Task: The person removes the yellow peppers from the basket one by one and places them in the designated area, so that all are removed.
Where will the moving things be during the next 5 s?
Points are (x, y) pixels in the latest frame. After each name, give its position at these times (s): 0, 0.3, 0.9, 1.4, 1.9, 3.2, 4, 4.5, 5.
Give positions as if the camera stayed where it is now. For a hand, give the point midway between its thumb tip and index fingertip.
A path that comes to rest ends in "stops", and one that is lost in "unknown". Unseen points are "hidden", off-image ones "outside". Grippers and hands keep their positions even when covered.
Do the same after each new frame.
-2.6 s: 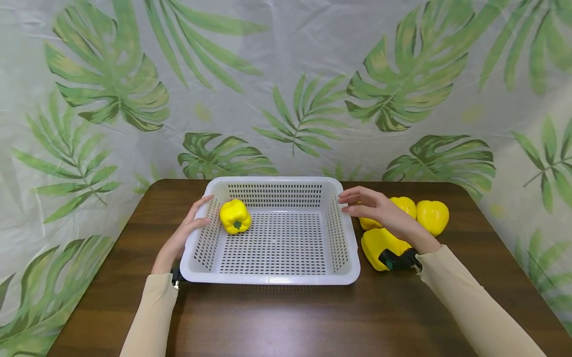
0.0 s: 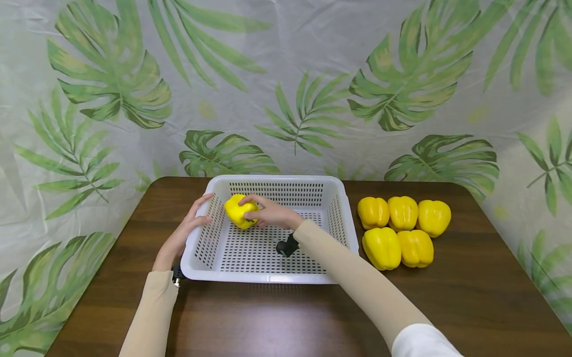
yellow bell pepper: (241, 211) (255, 226) (266, 223) (266, 221) (265, 220) (292, 209) (318, 206) (340, 205) (363, 209)
right hand: (247, 210) (260, 219) (270, 214) (270, 209) (269, 209) (297, 195) (325, 193) (348, 191) (372, 194)

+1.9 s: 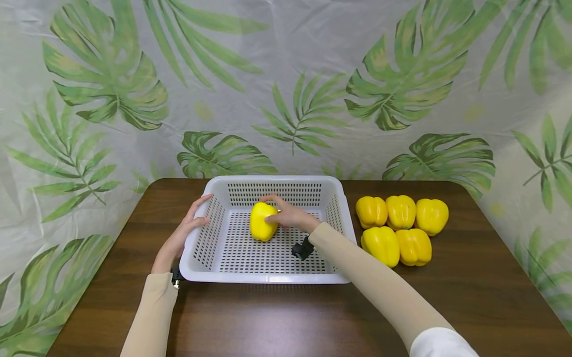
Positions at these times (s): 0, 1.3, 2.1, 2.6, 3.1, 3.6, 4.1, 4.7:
yellow bell pepper: (264, 221) (290, 209) (316, 206) (338, 204) (361, 208) (383, 214) (397, 218) (418, 222)
right hand: (267, 209) (296, 195) (323, 193) (346, 191) (370, 193) (389, 199) (404, 202) (424, 206)

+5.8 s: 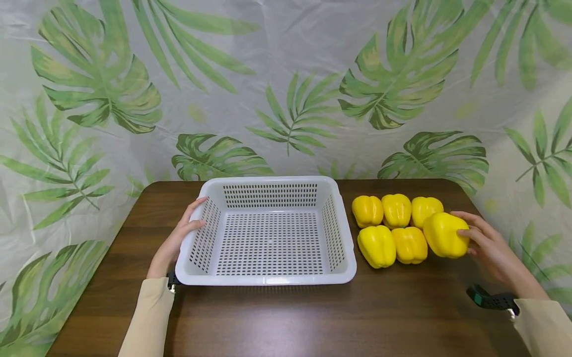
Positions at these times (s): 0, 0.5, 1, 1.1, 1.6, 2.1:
yellow bell pepper: (446, 235) (445, 248) stops
right hand: (456, 221) (451, 233) (449, 235) (449, 235) (450, 235) (456, 221)

